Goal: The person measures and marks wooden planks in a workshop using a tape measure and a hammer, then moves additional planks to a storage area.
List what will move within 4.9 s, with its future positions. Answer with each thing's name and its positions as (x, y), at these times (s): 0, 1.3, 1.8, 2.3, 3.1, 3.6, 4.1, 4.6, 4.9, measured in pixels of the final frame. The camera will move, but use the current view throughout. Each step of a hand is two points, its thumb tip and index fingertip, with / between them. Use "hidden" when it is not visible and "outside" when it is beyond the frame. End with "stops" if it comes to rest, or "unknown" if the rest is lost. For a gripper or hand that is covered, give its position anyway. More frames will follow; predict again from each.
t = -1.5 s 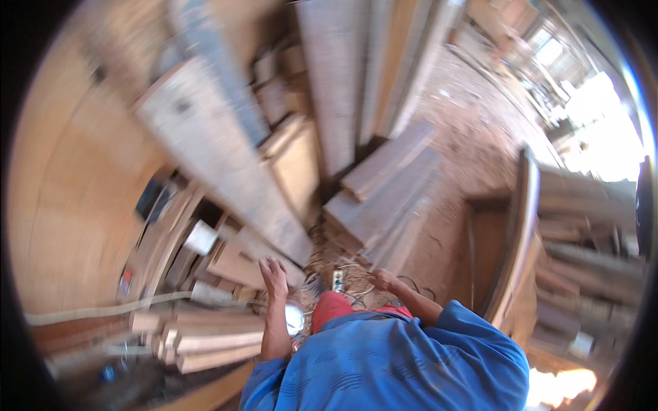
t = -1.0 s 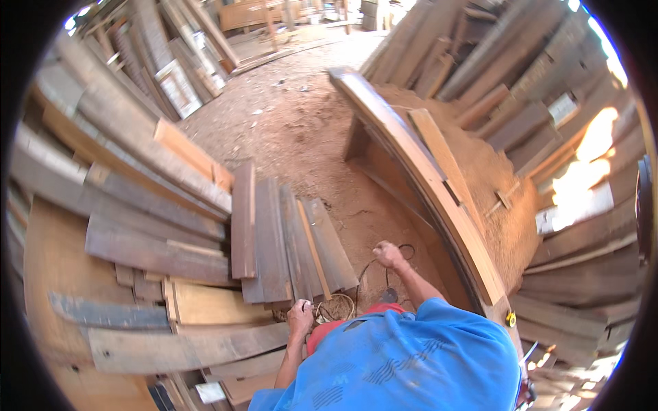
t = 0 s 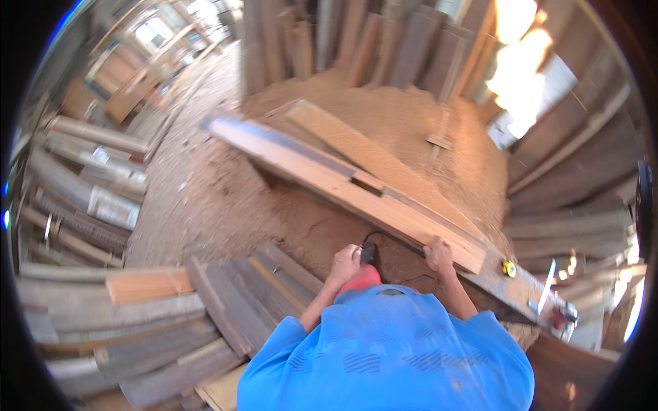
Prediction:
left hand: (358, 251)/(357, 250) (424, 241)/(424, 222) (438, 229)/(434, 216) (544, 260)/(542, 254) (523, 369)/(523, 363) (526, 369)/(527, 364) (528, 407)/(526, 405) outside outside
right hand: (423, 252)/(434, 241) (458, 300)/(453, 303) (471, 339)/(462, 341) (476, 359)/(470, 362) (460, 404)/(453, 406) unknown

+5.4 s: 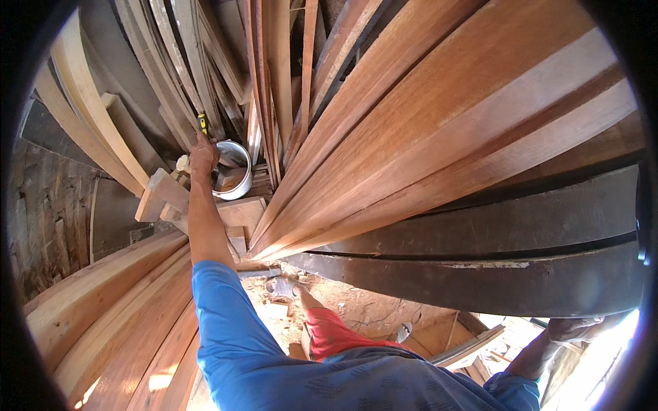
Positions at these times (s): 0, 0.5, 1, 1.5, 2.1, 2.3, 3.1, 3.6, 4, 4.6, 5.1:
wooden-handled hammer: (224, 160) (214, 164) (200, 177) (222, 278) outside outside outside outside outside (467, 409) (452, 384)
metal nail: hidden hidden hidden hidden hidden hidden (410, 377) (421, 373) (430, 373) (447, 358) (471, 339)
left hand: (215, 144)/(202, 136) (203, 151)/(198, 150) (178, 185)/(183, 185) (204, 293)/(214, 289) (323, 397)/(327, 390) (355, 396)/(357, 390) (410, 377)/(407, 375) (422, 374)/(418, 373) (431, 373)/(426, 373) (448, 358)/(444, 358) (470, 340)/(467, 340)

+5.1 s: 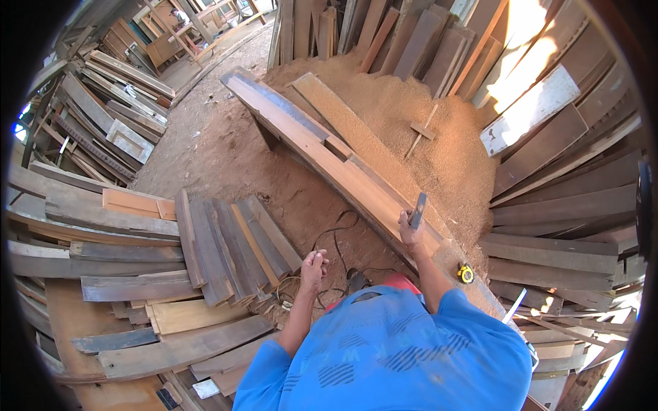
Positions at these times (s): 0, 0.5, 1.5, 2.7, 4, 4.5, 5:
wooden-handled hammer: (414, 221) (384, 204) (370, 185) (292, 100) (260, 85) (267, 110) (267, 106)
metal nail: (316, 249) (305, 220) (288, 171) (256, 121) (255, 114) stops
left hand: (319, 254)/(325, 252) (332, 241)/(337, 239) (288, 175)/(293, 173) (254, 123)/(255, 125) (255, 116)/(253, 117) stops
right hand: (402, 211)/(402, 216) (384, 214)/(390, 216) (366, 194)/(376, 196) (287, 102)/(293, 106) (255, 87)/(261, 90) (268, 111)/(274, 110) (266, 108)/(274, 109)

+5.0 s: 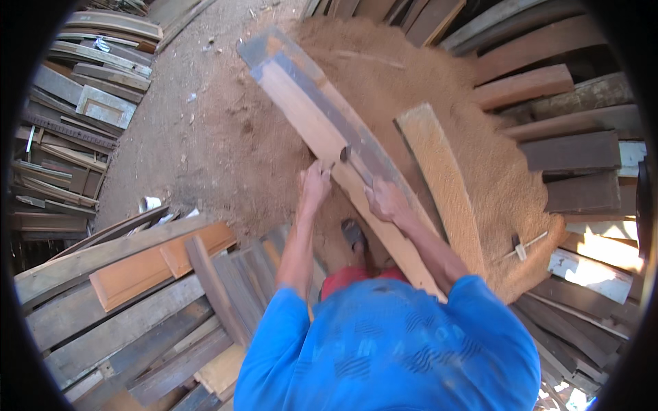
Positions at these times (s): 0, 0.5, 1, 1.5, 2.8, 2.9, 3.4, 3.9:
wooden-handled hammer: (363, 175) (388, 181) (386, 168) (357, 161) (404, 216) (411, 220) (455, 269) (473, 325)
metal nail: (331, 166) (315, 159) (329, 164) (329, 163) (347, 170) (349, 180) (397, 253) (425, 275)
left hand: (327, 166)/(324, 164) (310, 163)/(308, 163) (324, 171)/(323, 170) (324, 173)/(323, 173) (338, 176)/(338, 170) (341, 186)/(341, 182) (392, 259)/(391, 256) (422, 288)/(424, 270)
right hand: (364, 183)/(375, 183) (384, 187)/(389, 195) (380, 177)/(387, 185) (363, 183)/(372, 177) (397, 222)/(400, 225) (404, 224)/(406, 227) (449, 275)/(451, 278) (464, 332)/(468, 331)

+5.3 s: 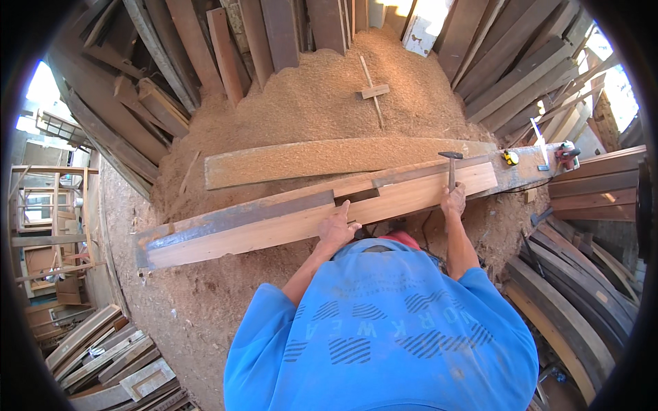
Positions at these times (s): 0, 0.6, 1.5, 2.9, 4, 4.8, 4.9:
wooden-handled hammer: (451, 179) (452, 178) (452, 177) (521, 175) (519, 172) hidden hidden
yellow and black tape measure: (510, 157) (510, 157) (510, 157) (510, 157) (500, 159) (399, 196) (386, 206)
left hand: (359, 226)/(346, 200) (358, 226)/(345, 201) (358, 226)/(345, 202) (350, 234)/(335, 209) (341, 232)/(329, 215) (397, 207)/(389, 204) (382, 217)/(375, 214)
right hand: (445, 187)/(457, 184) (444, 186)/(456, 184) (445, 187)/(457, 185) (517, 180)/(522, 185) (498, 167)/(503, 152) (406, 205)/(394, 190) (395, 217)/(376, 201)

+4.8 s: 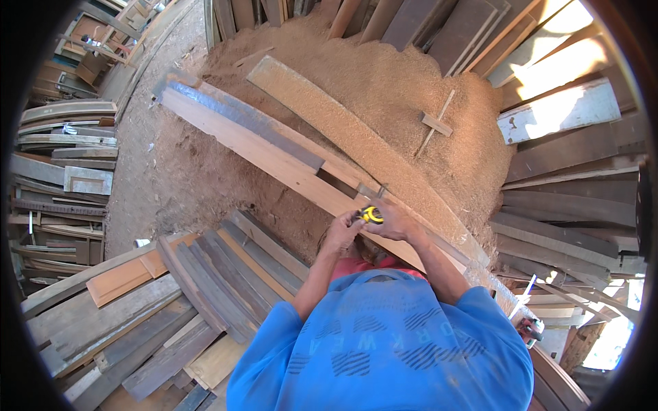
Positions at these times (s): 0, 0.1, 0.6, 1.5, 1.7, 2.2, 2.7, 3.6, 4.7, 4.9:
yellow and black tape measure: (371, 215) (354, 212) (329, 174) (326, 140) (326, 140) (325, 138) (322, 140) (383, 151) (388, 182) (388, 183)
left hand: (362, 222)/(360, 214) (344, 217)/(343, 210) (300, 197)/(296, 199) (289, 188)/(288, 194) (288, 187)/(289, 191) (290, 186)/(292, 193) (289, 186)/(290, 194) (285, 184)/(288, 193) stops
right hand: (368, 227)/(372, 207) (350, 225)/(350, 201) (329, 187)/(323, 165) (329, 155)/(319, 133) (327, 154)/(318, 134) (328, 152)/(318, 132) (326, 146)/(320, 129) (385, 154)/(374, 153) (395, 184)/(381, 186) (396, 184)/(380, 185)

